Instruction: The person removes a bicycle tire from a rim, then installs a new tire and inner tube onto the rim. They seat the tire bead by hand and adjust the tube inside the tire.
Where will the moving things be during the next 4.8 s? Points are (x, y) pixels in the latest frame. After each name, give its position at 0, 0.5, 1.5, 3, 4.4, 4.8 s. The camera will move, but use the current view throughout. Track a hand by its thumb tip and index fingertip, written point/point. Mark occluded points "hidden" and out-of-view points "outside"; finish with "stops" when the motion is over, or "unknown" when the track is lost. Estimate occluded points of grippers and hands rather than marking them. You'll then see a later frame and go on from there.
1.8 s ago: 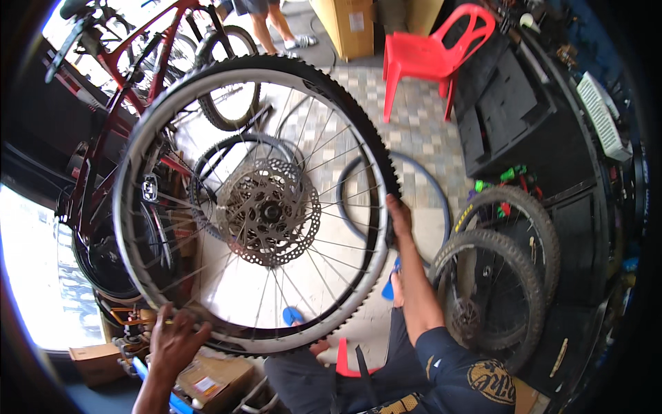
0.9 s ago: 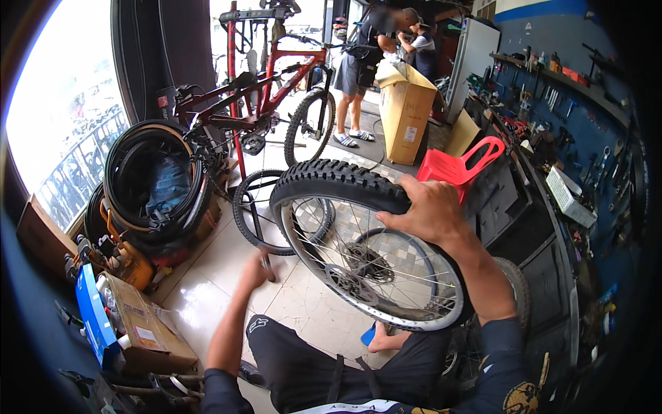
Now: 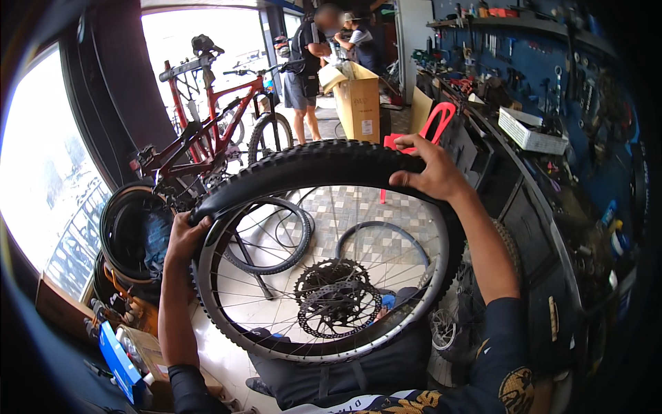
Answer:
bicycle wheel with black knobby tire: (327, 254) (330, 247) (333, 249) (326, 254) (308, 261) (316, 257)
left hand: (212, 217)/(211, 224) (189, 222)/(183, 221) (208, 201)/(202, 205) (360, 154)/(335, 164) (220, 209)/(217, 218) (220, 209)/(226, 216)
right hand: (391, 184)/(399, 140) (412, 192)/(418, 176) (401, 187)/(408, 152) (357, 165)/(363, 162) (363, 161)/(375, 166) (332, 166)/(346, 155)

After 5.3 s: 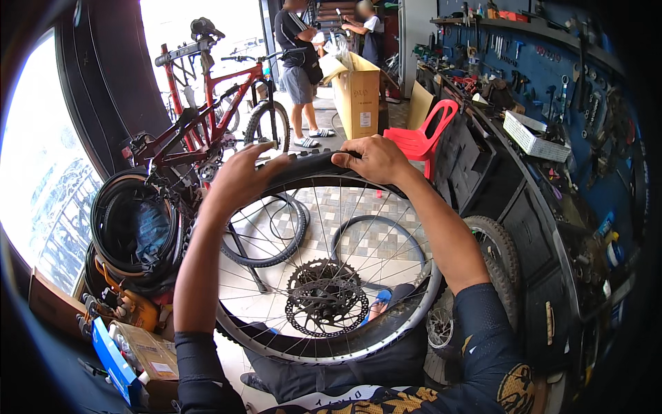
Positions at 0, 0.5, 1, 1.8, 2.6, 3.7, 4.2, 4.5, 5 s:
left hand: (286, 159)/(266, 145) (331, 152)/(311, 162) (326, 152)/(308, 162) (322, 157)/(302, 162) (296, 156)/(276, 167) (312, 156)/(288, 163) (297, 159)/(279, 162) (281, 163)/(259, 177) (277, 166)/(257, 173)
right hand: (330, 162)/(340, 156) (343, 157)/(345, 156) (333, 156)/(340, 153) (326, 160)/(333, 153) (303, 157)/(313, 146) (311, 157)/(332, 156) (311, 157)/(331, 149) (308, 159)/(334, 146) (281, 167)/(300, 153)

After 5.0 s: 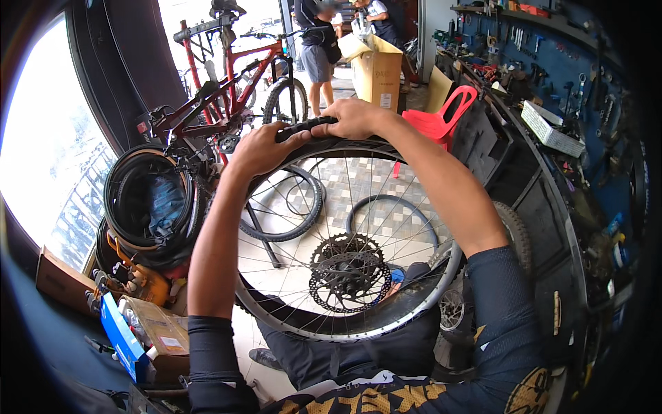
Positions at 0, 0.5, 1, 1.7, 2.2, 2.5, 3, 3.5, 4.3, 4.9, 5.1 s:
bicycle wheel with black knobby tire: (341, 233) (339, 235) (341, 236) (339, 240) (345, 230) (341, 233) (340, 236) (347, 238) (335, 236) (341, 219) (344, 186)
left hand: (308, 133)/(284, 141) (315, 133)/(287, 145) (320, 136)/(297, 146) (326, 146)/(306, 144) (294, 140)/(281, 150) (282, 137)/(271, 149) (285, 142)/(268, 153) (294, 148)/(276, 159) (237, 186)/(233, 184) (221, 160)/(204, 161) (219, 141)/(208, 122)
right hand: (311, 134)/(328, 124) (318, 133)/(336, 129) (318, 134)/(339, 131) (322, 143)/(344, 134) (317, 134)/(343, 117) (283, 143)/(297, 132) (282, 144)/(305, 131) (291, 146)/(314, 131) (324, 127)/(323, 108) (407, 105)/(415, 122) (443, 126)/(435, 115)

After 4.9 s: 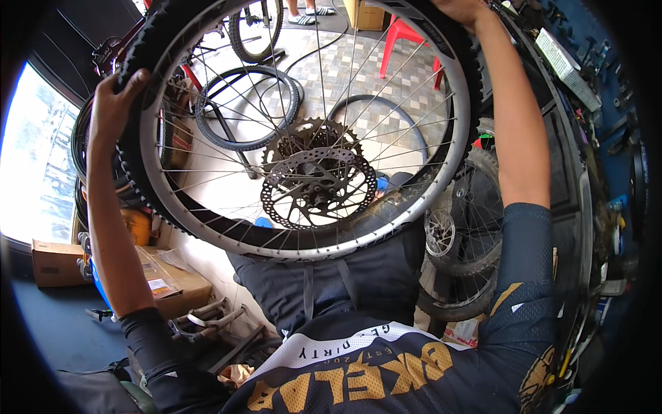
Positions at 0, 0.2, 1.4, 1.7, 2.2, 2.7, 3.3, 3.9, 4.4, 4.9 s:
bicycle wheel with black knobby tire: (302, 119) (298, 74) (293, 161) (295, 154) (296, 161) (281, 151) (284, 143) (289, 167) (280, 181) (275, 181)
dark gray rubber inner tube: (378, 138) (378, 138) (378, 138) (378, 138) (378, 138) (374, 149) (367, 141) (352, 91) (350, 140) (346, 179)
left hand: (146, 73)/(136, 81) (134, 52)/(129, 36) (277, 143)/(250, 127) (291, 148)/(267, 133) (269, 159)/(244, 148) (251, 151)/(217, 151) (261, 148)/(228, 145) (278, 161)/(245, 153) (248, 157)/(236, 158) (244, 196)/(245, 187)
right hand: outside/(406, 3) (448, 3)/outside (286, 222)/(302, 207) (281, 206)/(297, 190) (377, 169)/(385, 163) (382, 202)/(394, 190) (367, 183)/(374, 185) (344, 65)/(337, 49) (343, 63)/(336, 55) (357, 138)/(342, 154)

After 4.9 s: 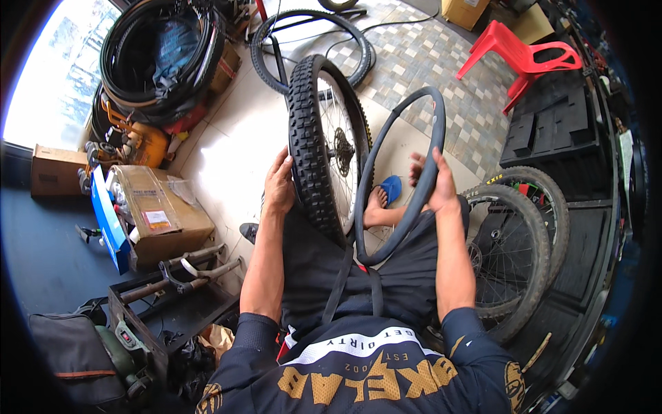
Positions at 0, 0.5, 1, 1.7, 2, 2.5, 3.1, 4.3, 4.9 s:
bicycle wheel with black knobby tire: (329, 153) (333, 151) (335, 147) (361, 129) (376, 142) (368, 141) (364, 139) (347, 122) (345, 121)
dark gray rubber inner tube: (400, 176) (389, 175) (368, 146) (392, 143) (400, 142) (399, 144) (393, 142) (377, 127) (375, 128)
left hand: (289, 158)/(292, 146) (314, 168)/(308, 147) (319, 168)/(314, 147) (330, 168)/(348, 172) (342, 112)/(369, 119) (346, 120)/(362, 120) (342, 128)/(356, 125) (349, 168)/(332, 164) (346, 167)/(332, 161)
right hand: (439, 148)/(414, 155) (376, 185)/(363, 174) (354, 160)/(331, 161) (390, 106)/(370, 106) (405, 115)/(385, 114) (387, 165)/(366, 150) (380, 169)/(362, 148) (353, 158)/(346, 148) (351, 155)/(345, 148)

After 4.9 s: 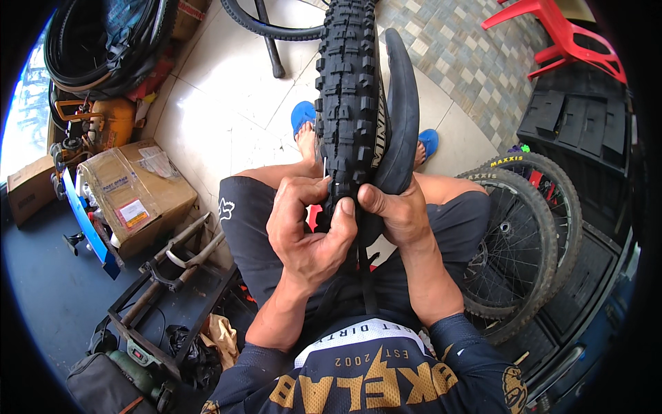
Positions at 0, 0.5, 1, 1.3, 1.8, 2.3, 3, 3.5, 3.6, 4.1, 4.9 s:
bicycle wheel with black knobby tire: (350, 119) (350, 131) (368, 144) (359, 141) (351, 142) (331, 132) (382, 149) (367, 153) (356, 151) (346, 145) (332, 133)
dark gray rubber inner tube: (398, 132) (405, 130) (422, 126) (413, 125) (407, 128) (375, 140) (426, 174) (423, 148) (416, 160) (407, 142) (383, 170)
left hand: (348, 201)/(326, 191) (309, 204)/(334, 185) (327, 189)/(344, 173) (324, 184)/(340, 165) (321, 182)/(336, 159) (289, 113)/(322, 108) (330, 201)/(340, 186) (312, 195)/(357, 173) (309, 182)/(355, 164) (272, 154)/(342, 141) (244, 141)/(291, 106)
right hand: (358, 189)/(347, 165) (400, 125)/(377, 114) (416, 137)/(379, 132) (413, 144)/(376, 140) (401, 154)/(366, 142) (361, 206)/(348, 208) (439, 112)/(396, 109) (416, 143)/(379, 146) (415, 168)/(379, 165) (406, 165)/(394, 163) (374, 189)/(357, 183)

